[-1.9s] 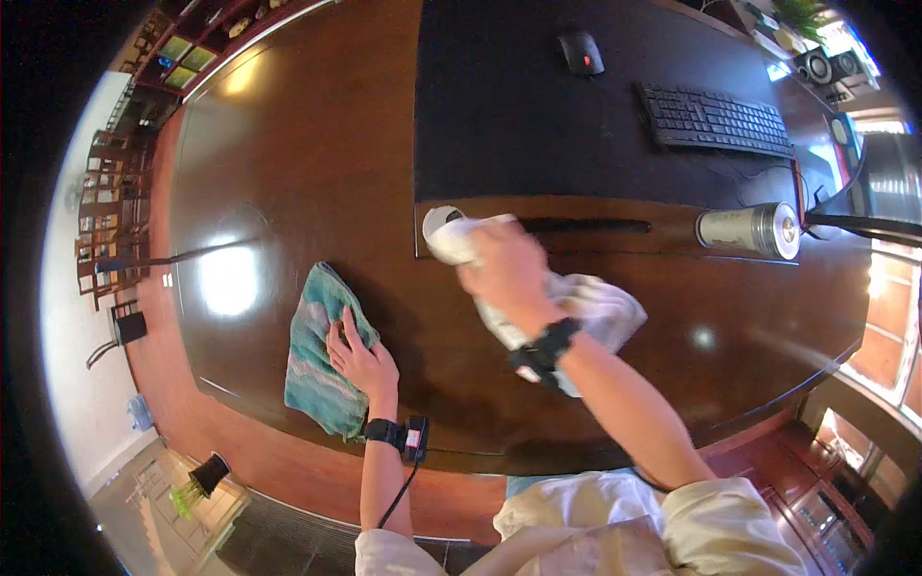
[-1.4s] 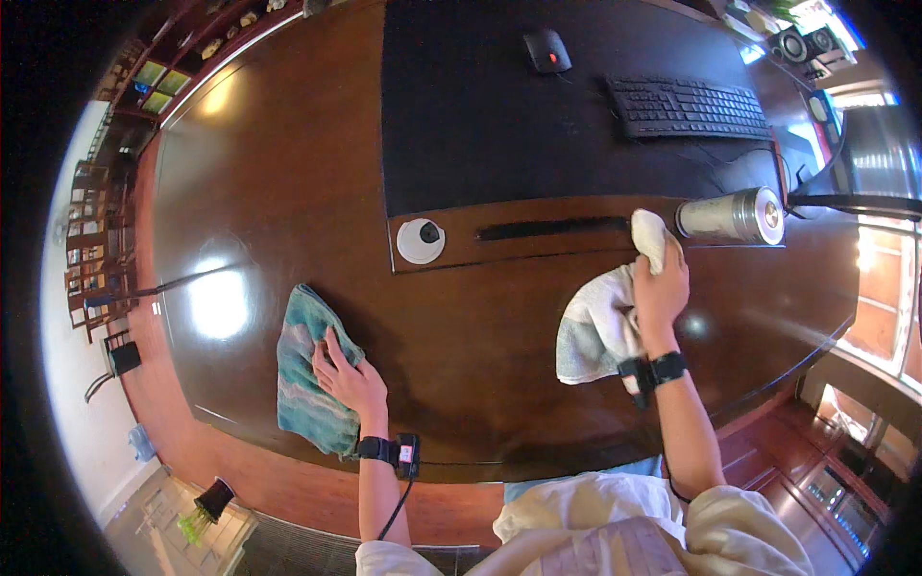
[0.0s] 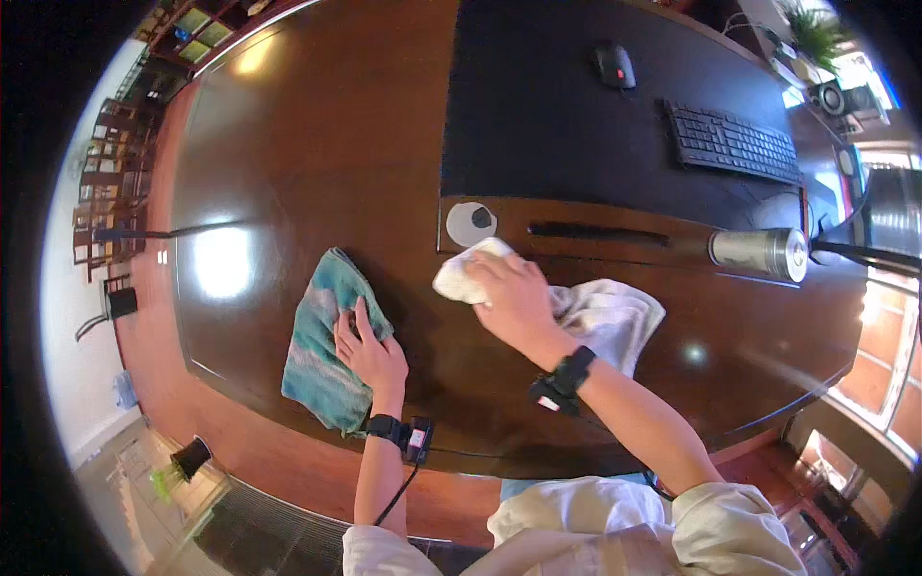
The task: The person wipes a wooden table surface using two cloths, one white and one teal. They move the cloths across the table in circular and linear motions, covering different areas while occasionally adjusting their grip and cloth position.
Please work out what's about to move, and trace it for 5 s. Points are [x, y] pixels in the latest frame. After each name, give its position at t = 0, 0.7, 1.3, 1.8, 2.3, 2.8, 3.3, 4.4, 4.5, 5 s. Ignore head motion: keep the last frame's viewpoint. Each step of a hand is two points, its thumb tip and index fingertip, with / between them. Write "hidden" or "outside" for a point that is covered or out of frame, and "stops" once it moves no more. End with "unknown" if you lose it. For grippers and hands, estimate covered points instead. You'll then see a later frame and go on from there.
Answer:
white cloth: [562, 305] [559, 321] [616, 326] [685, 393] [538, 320] [521, 355] [449, 313] [423, 209] [424, 249] [458, 419]
teal striped cloth: [334, 343] [334, 343] [334, 343] [334, 343] [334, 343] [332, 330] [251, 253] stops
left hand: [379, 335]/[358, 299] [375, 334]/[353, 296] [364, 328]/[346, 293] [364, 322]/[347, 290] [375, 320]/[357, 283] [398, 308]/[376, 271] [303, 249]/[290, 209] [383, 206]/[394, 185] [384, 248]/[395, 230] [419, 421]/[429, 410]
right hand: [492, 300]/[481, 265] [530, 291]/[526, 257] [560, 296]/[563, 259] [704, 369]/[726, 341] [470, 303]/[462, 273] [474, 342]/[451, 321] [392, 314]/[372, 291] [407, 216]/[410, 188] [406, 260]/[408, 234] [442, 435]/[445, 420]

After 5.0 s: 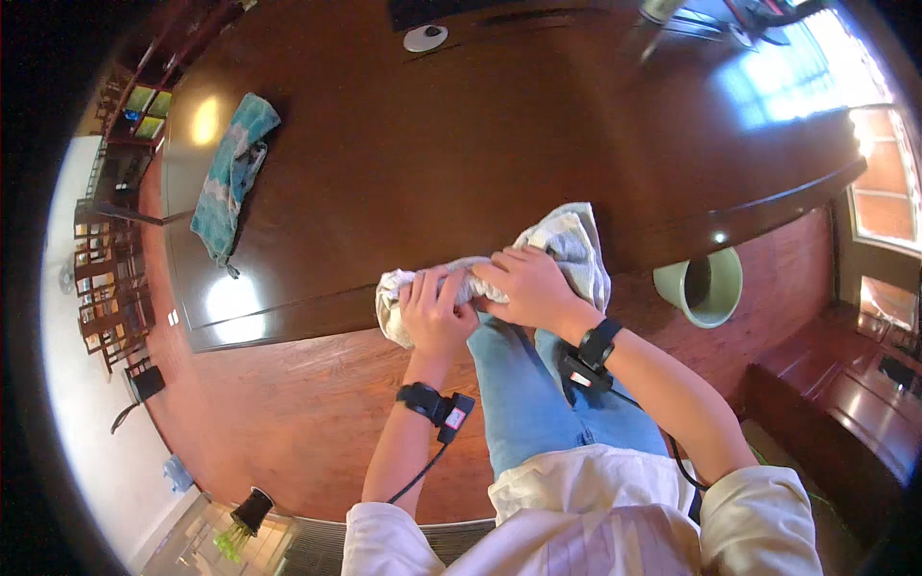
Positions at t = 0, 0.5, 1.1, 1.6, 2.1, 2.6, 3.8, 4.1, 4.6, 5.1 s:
white cloth: [501, 276] [486, 96] [496, 53] [602, 238] [678, 236] [614, 71] [629, 92] [683, 232] [618, 294] [399, 178]
left hand: [455, 301]/[463, 276] [428, 132]/[448, 88] [443, 64]/[451, 43] [553, 259]/[562, 236] [634, 250]/[642, 221] [603, 83]/[590, 51] [596, 98]/[600, 79] [653, 248]/[657, 225] [596, 323]/[602, 295] [363, 209]/[356, 186]
right hand: [488, 305]/[486, 280] [480, 120]/[466, 88] [478, 63]/[481, 35] [596, 262]/[595, 230] [671, 261]/[680, 218] [611, 81]/[609, 61] [629, 107]/[624, 84] [687, 253]/[678, 214] [626, 325]/[614, 288] [393, 188]/[370, 169]

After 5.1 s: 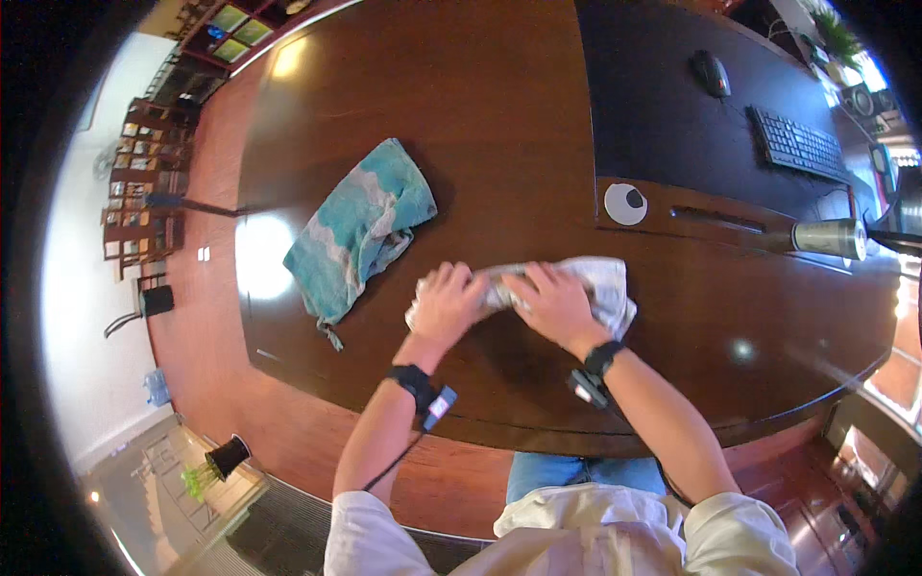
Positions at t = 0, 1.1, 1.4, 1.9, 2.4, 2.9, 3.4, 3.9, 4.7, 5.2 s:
white cloth: [526, 291] [486, 399] [454, 321] [426, 211] [429, 378] [400, 304] [377, 178] [376, 354] [324, 191] [319, 257]
left hand: [481, 300]/[483, 281] [444, 402]/[451, 386] [412, 325]/[415, 302] [385, 217]/[388, 191] [392, 386]/[398, 370] [365, 316]/[363, 295] [339, 184]/[340, 161] [343, 358]/[342, 341] [302, 198]/[295, 175] [299, 264]/[293, 248]
right hand: [519, 299]/[505, 278] [481, 411]/[474, 387] [447, 326]/[436, 303] [419, 216]/[413, 189] [419, 393]/[415, 366] [390, 314]/[384, 291] [364, 184]/[360, 159] [367, 364]/[361, 336] [316, 197]/[313, 172] [317, 267]/[314, 242]

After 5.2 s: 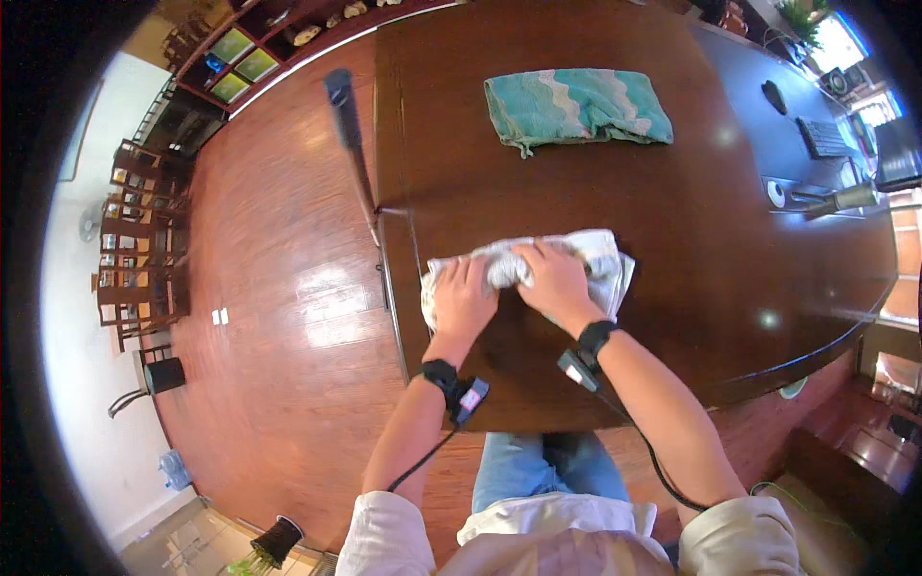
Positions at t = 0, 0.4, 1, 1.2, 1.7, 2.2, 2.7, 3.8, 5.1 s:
white cloth: [527, 268] [534, 403] [508, 309] [512, 244] [517, 258] [513, 262] [494, 346] [489, 499] [424, 490]
teal striped cloth: [578, 108] [578, 108] [578, 108] [578, 108] [506, 90] [496, 157] [496, 158] [543, 338] [570, 324]
left hand: [487, 282]/[486, 259] [499, 416]/[495, 397] [471, 341]/[465, 315] [463, 289]/[455, 267] [462, 300]/[458, 288] [475, 309]/[463, 277] [467, 398]/[449, 376] [485, 531]/[466, 528] [428, 522]/[415, 523]
right hand: [521, 281]/[516, 250] [526, 416]/[523, 390] [510, 327]/[494, 289] [507, 155]/[506, 113] [442, 117]/[438, 91] [447, 244]/[425, 239] [455, 235]/[435, 218] [537, 401]/[537, 397] [526, 232]/[532, 225]

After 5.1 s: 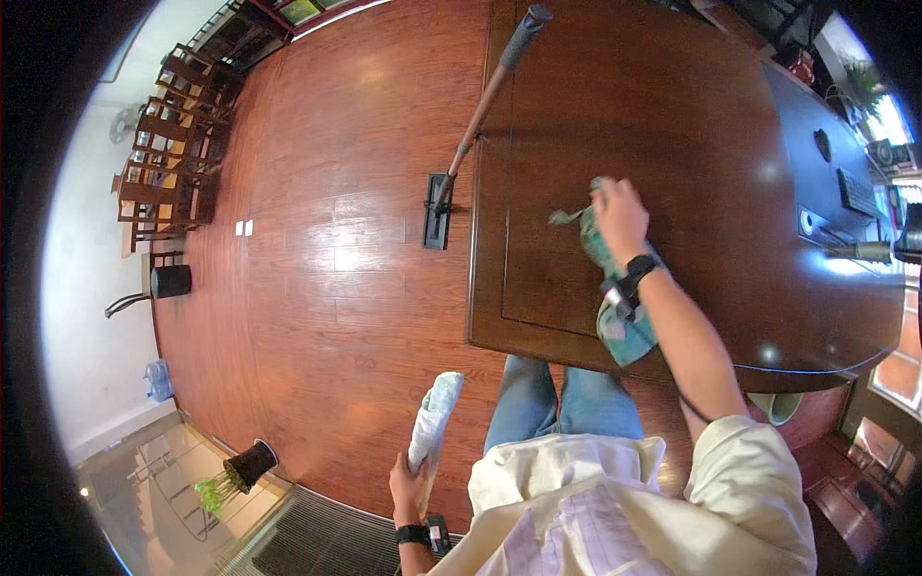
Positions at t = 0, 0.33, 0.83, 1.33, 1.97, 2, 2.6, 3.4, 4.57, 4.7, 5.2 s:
white cloth: [432, 425] [450, 431] [380, 343] [587, 269] [580, 195] [559, 188] [549, 260] [542, 248] [632, 334] [631, 338] [622, 314]
teal striped cloth: [617, 285] [571, 291] [699, 268] [781, 301] stops
left hand: [429, 459]/[414, 458] [437, 462]/[424, 458] [368, 384]/[349, 383] [505, 317]/[517, 274] [472, 212]/[485, 175] [465, 193]/[476, 155] [474, 289]/[480, 256] [459, 250]/[469, 217] [592, 380]/[585, 346] [585, 383]/[582, 350] [552, 321]/[573, 295]
right hand: [597, 192]/[603, 188] [470, 282]/[469, 272] [720, 206]/[729, 198] [713, 258]/[737, 231] [528, 191]/[518, 177] [518, 172]/[508, 160] [513, 276]/[509, 263] [505, 242]/[497, 226] [624, 377]/[609, 341] [622, 378]/[609, 345] [599, 331]/[597, 292]

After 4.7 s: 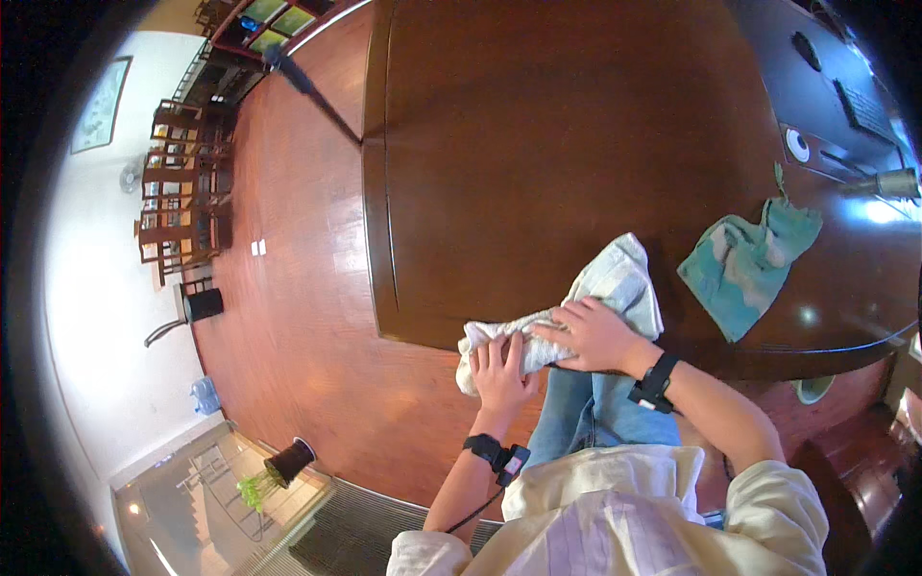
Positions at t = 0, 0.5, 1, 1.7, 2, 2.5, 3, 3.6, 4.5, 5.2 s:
white cloth: [571, 317] [547, 292] [487, 61] [486, 181] [494, 264] [491, 305] [462, 267] [544, 301] [521, 61] [542, 196]
left hand: [527, 369]/[517, 334] [472, 307]/[487, 277] [414, 69]/[423, 45] [424, 204]/[427, 172] [432, 292]/[433, 259] [438, 331]/[435, 303] [407, 272]/[414, 242] [493, 306]/[506, 277] [480, 73]/[483, 46] [506, 208]/[509, 173]
right hand: [558, 364]/[532, 328] [514, 314]/[501, 272] [440, 63]/[438, 33] [447, 201]/[452, 164] [458, 291]/[454, 256] [461, 333]/[451, 299] [428, 279]/[429, 246] [526, 320]/[533, 280] [523, 68]/[516, 44] [546, 207]/[544, 170]

